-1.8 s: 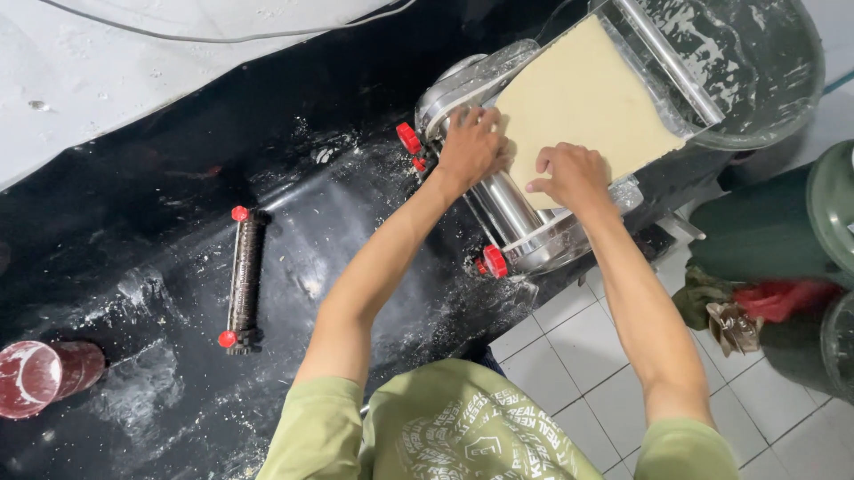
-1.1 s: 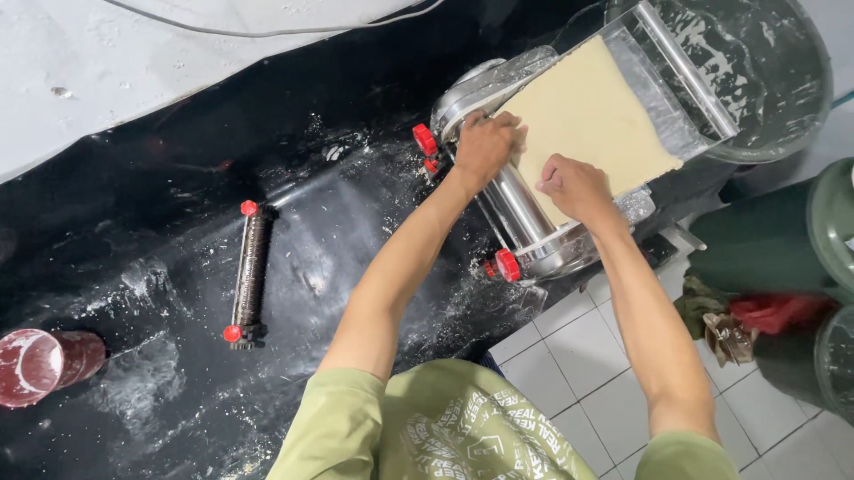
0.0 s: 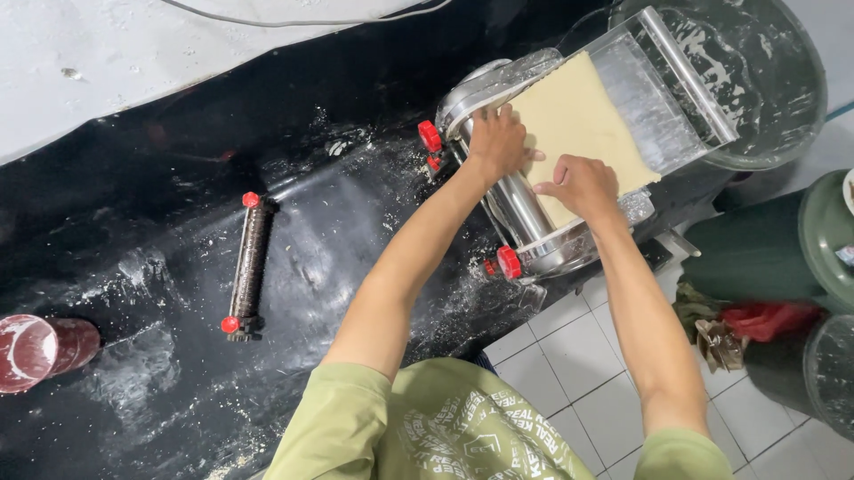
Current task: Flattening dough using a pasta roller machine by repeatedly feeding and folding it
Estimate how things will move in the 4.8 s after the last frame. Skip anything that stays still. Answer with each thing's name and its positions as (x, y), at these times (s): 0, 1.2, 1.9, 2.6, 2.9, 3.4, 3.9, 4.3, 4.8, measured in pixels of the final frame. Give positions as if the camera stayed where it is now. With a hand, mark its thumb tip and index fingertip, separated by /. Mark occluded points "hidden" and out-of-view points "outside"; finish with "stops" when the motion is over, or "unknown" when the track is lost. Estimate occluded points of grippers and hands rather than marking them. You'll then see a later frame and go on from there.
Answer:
pale yellow dough sheet: (574, 127) (563, 132) (558, 138) (554, 145) (552, 150) (553, 158) (556, 176) (547, 174) (541, 172)
left hand: (535, 158)/(513, 134) (527, 158)/(523, 130) (525, 151)/(535, 118) (525, 134)/(535, 119) (531, 169)/(546, 106) (530, 163)/(540, 117) (534, 169)/(554, 131) (529, 174)/(547, 139) (521, 168)/(534, 149)
right hand: (538, 191)/(556, 187) (547, 194)/(559, 183) (552, 186)/(567, 180) (552, 194)/(570, 183) (549, 195)/(576, 179) (544, 189)/(579, 160) (538, 194)/(575, 164) (535, 173)/(568, 176) (535, 173)/(557, 172)

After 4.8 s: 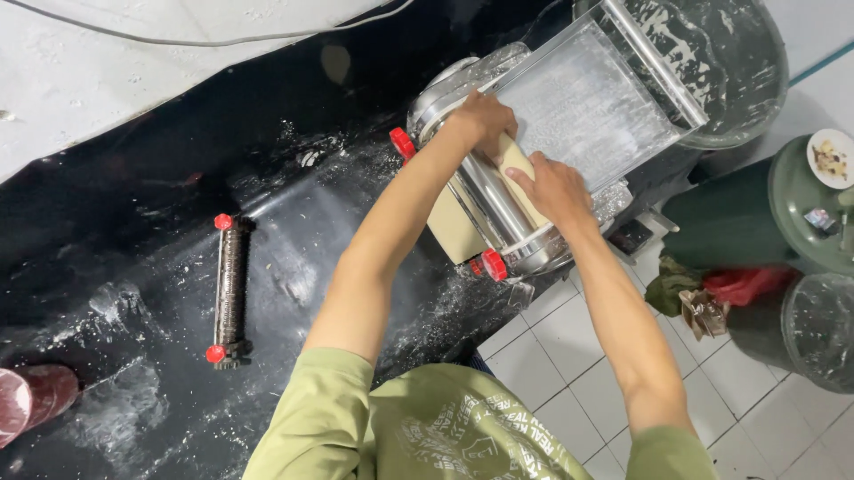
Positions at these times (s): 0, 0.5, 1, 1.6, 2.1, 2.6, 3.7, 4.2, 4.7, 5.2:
pale yellow dough sheet: (516, 168) (510, 163) (455, 219) (434, 199) (428, 199) (427, 200) (437, 217) stops
left hand: (496, 164)/(508, 144) (501, 160)/(505, 137) (422, 182)/(424, 185) (433, 185)/(463, 183) (432, 184)/(457, 182) (436, 181)/(456, 189) (360, 139)/(395, 160) (403, 123)/(404, 140) (414, 156)/(401, 123) (408, 123)/(402, 139)
right hand: (510, 170)/(533, 166) (507, 173)/(529, 171) (519, 175)/(519, 170) (519, 175)/(514, 169) (519, 171)/(515, 166) (524, 168)/(521, 165) (503, 256)/(475, 253) (482, 251)/(485, 253) (500, 293)/(494, 257) (491, 250)/(480, 251)

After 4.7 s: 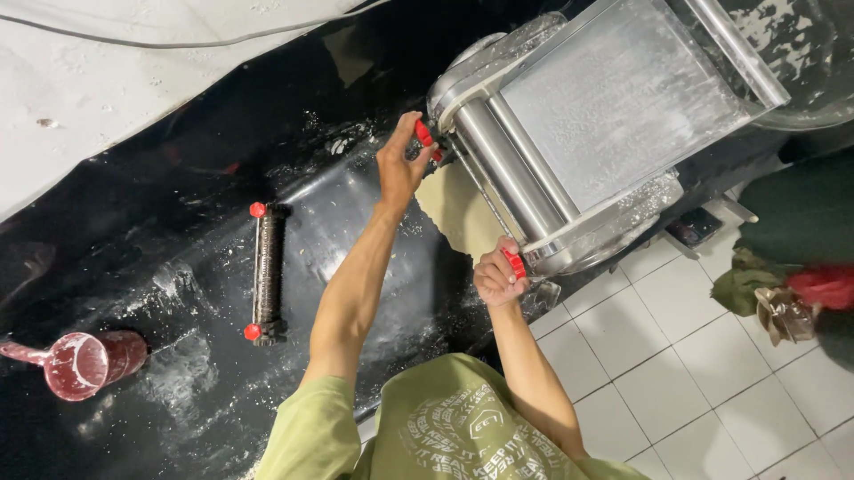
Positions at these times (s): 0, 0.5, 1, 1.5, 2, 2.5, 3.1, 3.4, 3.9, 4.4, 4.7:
left hand: (437, 145)/(422, 111) (431, 110)/(426, 126) (428, 135)/(432, 119) (431, 115)/(424, 114) (433, 115)/(423, 113) (434, 134)/(431, 115) (440, 141)/(424, 110) (436, 143)/(423, 111) (458, 209)/(432, 226) (464, 197)/(456, 210) (491, 182)/(474, 202)
right hand: (523, 291)/(520, 253) (515, 245)/(504, 245) (520, 288)/(516, 245) (505, 259)/(515, 260) (526, 261)/(503, 241) (522, 264)/(523, 242) (511, 269)/(518, 266) (527, 273)/(502, 235) (522, 273)/(510, 242) (488, 285)/(472, 263) (487, 279)/(476, 271)

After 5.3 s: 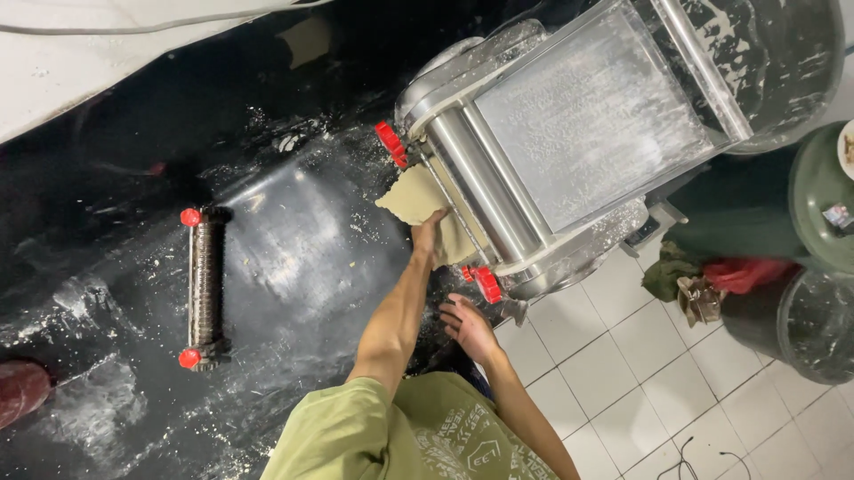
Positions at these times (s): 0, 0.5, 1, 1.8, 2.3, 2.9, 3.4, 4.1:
pale yellow dough sheet: (430, 209) (424, 223) (370, 255) (684, 91) (692, 101) (655, 112) (639, 103) (603, 129)
left hand: (452, 201)/(433, 212) (424, 231)/(419, 229) (364, 264)/(362, 227) (638, 110)/(633, 114) (620, 89)/(606, 79) (553, 175)/(521, 104) (544, 174)/(535, 131) (506, 177)/(504, 150)
right hand: (457, 301)/(450, 294) (454, 299)/(445, 295) (435, 268)/(403, 259) (749, 113)/(805, 82) (739, 158)/(837, 118) (602, 211)/(618, 181) (572, 207)/(587, 187) (545, 225)/(539, 214)

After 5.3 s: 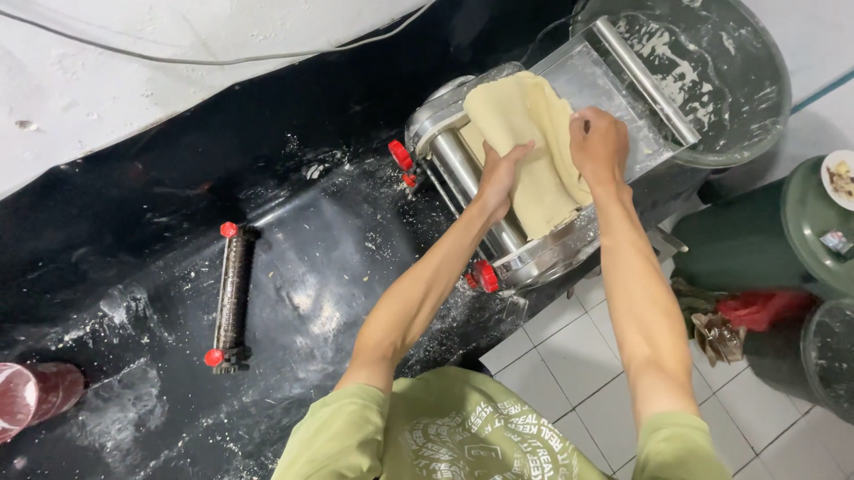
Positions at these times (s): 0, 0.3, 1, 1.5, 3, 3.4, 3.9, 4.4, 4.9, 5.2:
pale yellow dough sheet: (531, 144) (564, 134) (586, 117) (596, 106) (567, 132) (569, 136) (570, 136) (566, 139) (563, 142) (558, 142)
left hand: (531, 141)/(505, 134) (532, 125)/(514, 116) (632, 181)/(606, 134) (601, 180)/(594, 134) (549, 190)/(541, 127) (542, 181)/(545, 119) (532, 182)/(533, 129) (526, 180)/(536, 124) (528, 183)/(527, 134) (516, 175)/(531, 125)
right hand: (571, 117)/(570, 120) (651, 92)/(637, 95) (654, 78)/(701, 45) (696, 21)/(705, 25) (542, 173)/(598, 89) (572, 122)/(628, 64) (556, 127)/(625, 67) (556, 156)/(597, 109) (539, 166)/(584, 108) (537, 168)/(581, 109)

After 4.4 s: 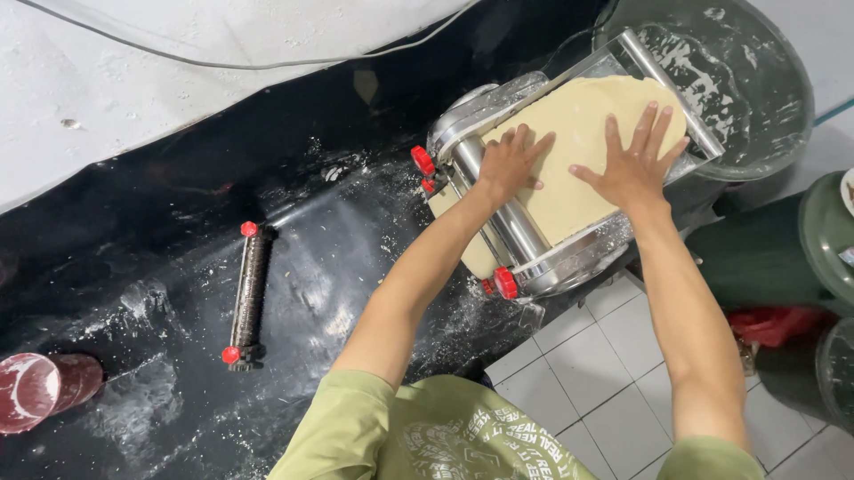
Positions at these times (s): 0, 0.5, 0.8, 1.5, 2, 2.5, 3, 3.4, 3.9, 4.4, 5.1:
pale yellow dough sheet: (580, 151) (577, 154) (572, 153) (572, 152) (565, 155) (567, 156) (561, 156) (556, 159) (555, 164) (555, 169) (547, 179)
left hand: (539, 190)/(551, 135) (541, 193)/(542, 144) (529, 185)/(546, 136) (528, 184)/(552, 125) (518, 191)/(539, 138) (523, 149)/(546, 128) (523, 166)/(534, 137) (521, 174)/(524, 145) (520, 172)/(535, 130) (527, 169)/(523, 142) (532, 167)/(512, 148)
right hand: (571, 167)/(613, 122) (553, 177)/(600, 120) (552, 178)/(596, 122) (536, 190)/(582, 131) (527, 192)/(570, 136) (529, 190)/(564, 145) (528, 190)/(554, 155) (525, 196)/(545, 167) (519, 200)/(537, 179) (512, 209)/(535, 189) (503, 220)/(525, 200)

